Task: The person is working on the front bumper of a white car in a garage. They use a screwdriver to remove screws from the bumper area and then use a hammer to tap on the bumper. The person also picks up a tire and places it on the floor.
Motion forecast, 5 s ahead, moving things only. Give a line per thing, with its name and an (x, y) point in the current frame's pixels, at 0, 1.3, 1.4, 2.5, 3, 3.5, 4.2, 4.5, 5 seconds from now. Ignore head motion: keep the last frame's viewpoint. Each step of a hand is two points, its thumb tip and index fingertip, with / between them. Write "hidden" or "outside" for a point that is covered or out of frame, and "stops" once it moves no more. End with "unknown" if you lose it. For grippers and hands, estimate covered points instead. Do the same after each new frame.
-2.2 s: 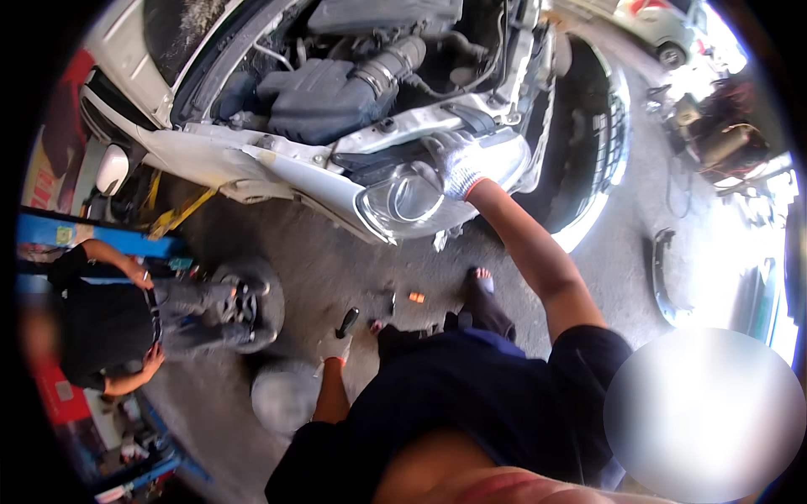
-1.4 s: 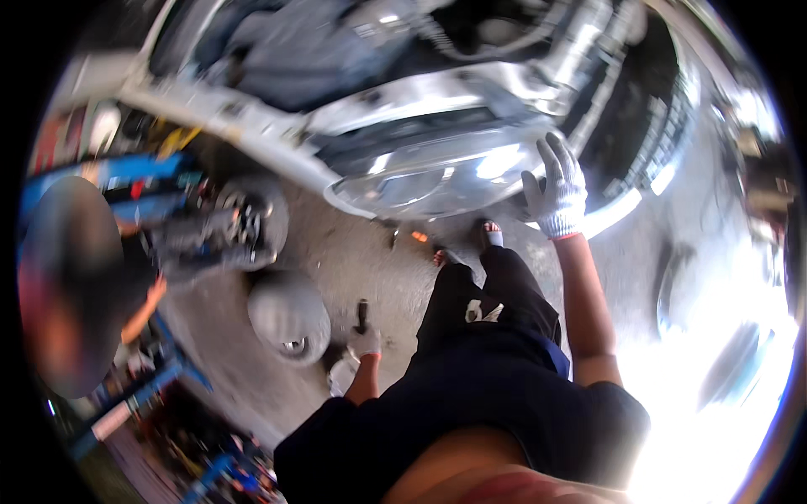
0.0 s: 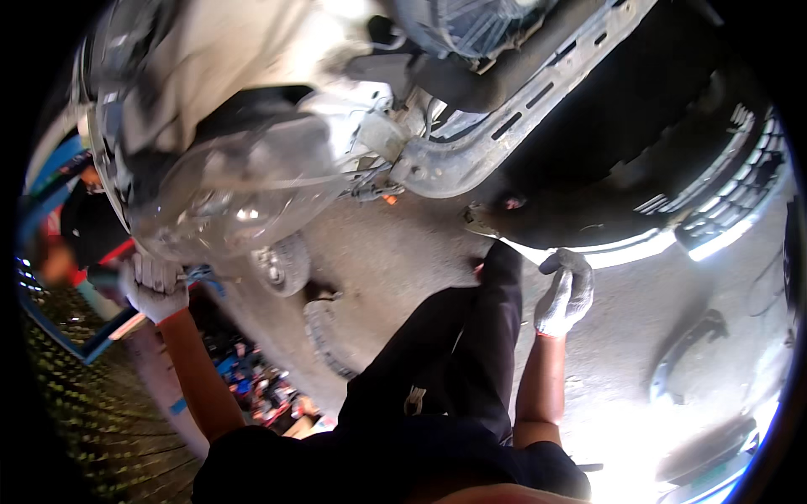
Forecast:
dark green-handled screwdriver: hidden (462, 285) (465, 285) (469, 287) (446, 312) (415, 390) (419, 397) (369, 373) (347, 372)
left hand: (127, 260)/(141, 284) (469, 286)/(473, 294) (471, 287)/(475, 294) (473, 290)/(478, 293) (453, 314)/(456, 318) (425, 393)/(427, 396) (425, 394)/(431, 390) (378, 381)/(383, 381) (401, 395)/(405, 396)

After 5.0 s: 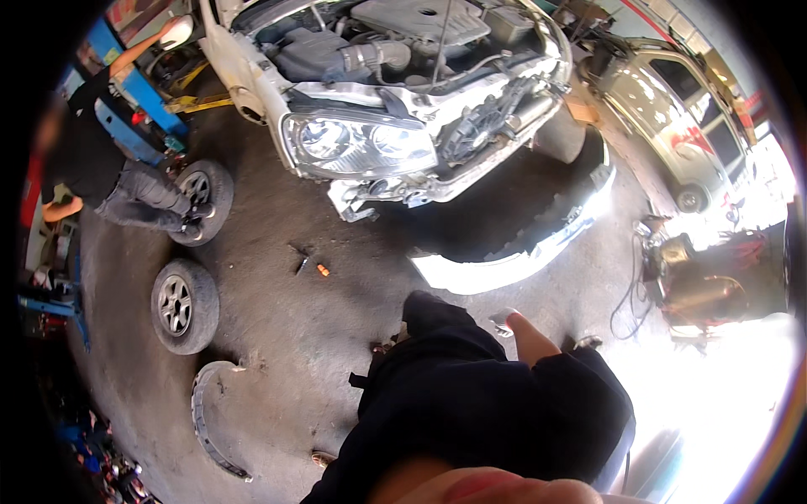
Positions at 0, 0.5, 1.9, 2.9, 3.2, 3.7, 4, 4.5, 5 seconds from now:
dark green-handled screwdriver: (313, 371) (287, 367) hidden (319, 324) (325, 315) (322, 281) (313, 295) (295, 327) (254, 319)
orange-handled screwdriver: (320, 268) (320, 268) (320, 268) (320, 268) (320, 268) (320, 268) (314, 280) (302, 303) (295, 316)
black-handled ratchet wrench: (303, 265) (303, 265) (303, 265) (303, 265) (303, 265) (303, 265) (301, 278) (299, 312) (286, 320)
left hand: (352, 418)/(354, 420) (294, 377)/(293, 377) (314, 379)/(315, 381) (327, 320)/(329, 316) (328, 309)/(330, 309) (321, 265)/(317, 264) (317, 269)/(317, 272) (302, 314)/(310, 311) (262, 303)/(273, 310)
right hand: (487, 315)/(494, 326) (483, 105)/(482, 111) (537, 352)/(541, 357) (352, 286)/(361, 280) (347, 272)/(349, 269) (329, 250)/(330, 247) (334, 273)/(340, 269) (317, 313)/(329, 311) (296, 298)/(302, 293)

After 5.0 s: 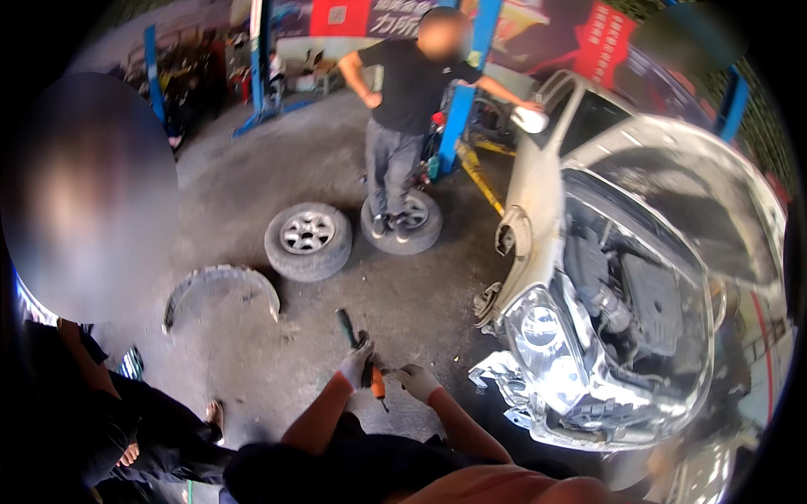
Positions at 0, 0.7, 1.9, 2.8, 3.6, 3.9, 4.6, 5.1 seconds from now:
dark green-handled screwdriver: (352, 338) outside hidden hidden hidden hidden hidden hidden
orange-handled screwdriver: (377, 377) outside hidden hidden hidden outside stops
black-handled ratchet wrench: (368, 370) outside hidden hidden hidden outside outside outside
left hand: (370, 341)/(369, 353) outside unknown
right hand: (394, 371)/(396, 372) outside unknown

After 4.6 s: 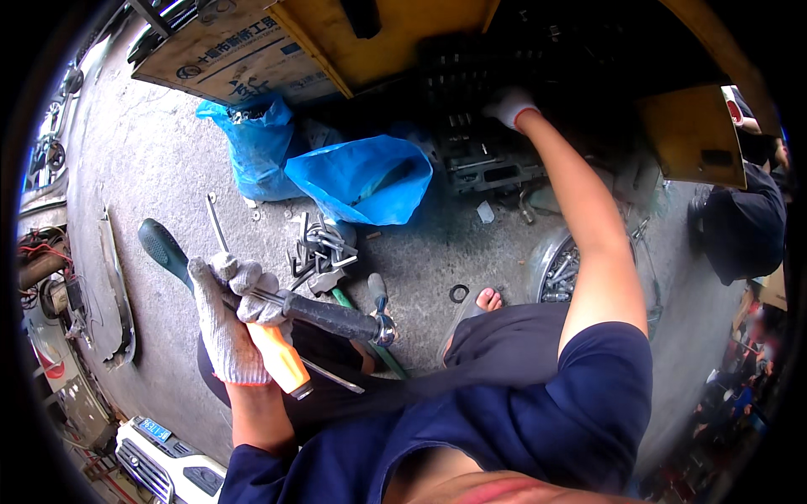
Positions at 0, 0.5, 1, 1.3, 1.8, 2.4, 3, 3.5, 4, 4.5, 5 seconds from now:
dark green-handled screwdriver: (189, 275) (201, 278) (202, 275) (250, 272) (309, 271) (333, 286) (291, 291) (285, 279) (296, 282) (297, 284) (299, 292)
orange-handled screwdriver: (266, 338) (284, 338) (296, 319) (332, 336) (341, 362) (343, 371) (361, 360) (353, 356) (359, 361) (355, 363) (357, 370)
black-handled ratchet wrench: (322, 314) (339, 304) (355, 279) (364, 313) (369, 309) (370, 329) (390, 306) (380, 305) (387, 312) (384, 314) (384, 321)
left hand: (193, 263)/(224, 268) (207, 266)/(241, 272) (209, 260)/(254, 238) (257, 259)/(308, 229) (350, 282)/(357, 287) (364, 305)/(373, 297) (324, 281)/(346, 282) (314, 267)/(344, 276) (325, 268)/(356, 282) (333, 276)/(359, 284) (335, 281)/(366, 296)
right hand: (486, 112)/(491, 99) (484, 105)/(489, 99) (364, 248)/(359, 237) (304, 297)/(296, 261) (338, 280)/(328, 259) (367, 308)/(377, 278) (485, 106)/(485, 103) (482, 112)/(483, 105) (484, 107)/(485, 100) (482, 107)/(487, 93) (507, 118)/(498, 103)

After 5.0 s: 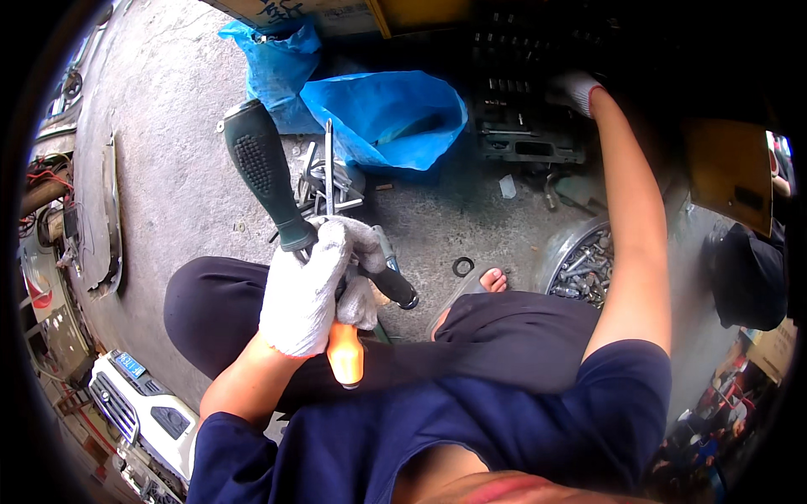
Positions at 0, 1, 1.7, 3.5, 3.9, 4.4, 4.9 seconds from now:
dark green-handled screwdriver: (291, 227) (298, 225) (295, 227) (263, 218) (277, 216) (288, 214) (289, 215)
orange-handled screwdriver: (344, 335) (347, 334) (346, 335) (310, 316) (324, 318) (331, 320) (330, 323)
black-handled ratchet wrench: (388, 280) (391, 279) (392, 282) (561, 71) (555, 73) (577, 50) hidden
left hand: (337, 220)/(372, 246) (341, 219)/(374, 247) (332, 221)/(369, 241) (286, 203)/(314, 204) (300, 198)/(331, 205) (311, 200)/(342, 216) (311, 205)/(345, 219)
right hand: (551, 99)/(544, 82) (533, 84)/(539, 78) (543, 84)/(545, 83) (579, 56)/(583, 79) (546, 59)/(551, 74) (573, 37)/(574, 55) (545, 123)/(543, 115)

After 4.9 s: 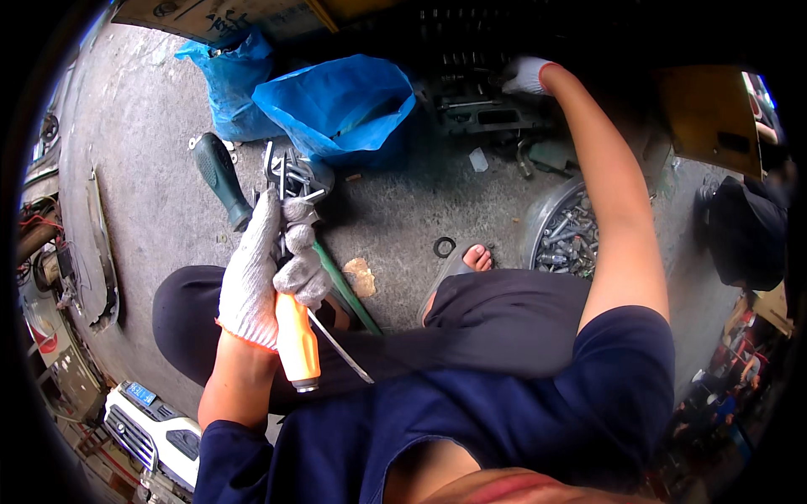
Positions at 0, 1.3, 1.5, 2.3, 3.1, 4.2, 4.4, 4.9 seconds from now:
right hand: (506, 91)/(504, 84) (522, 94)/(510, 81) (512, 92)/(501, 74) (509, 66)/(512, 51) (492, 53)/(494, 43) (532, 77)/(538, 65) stops

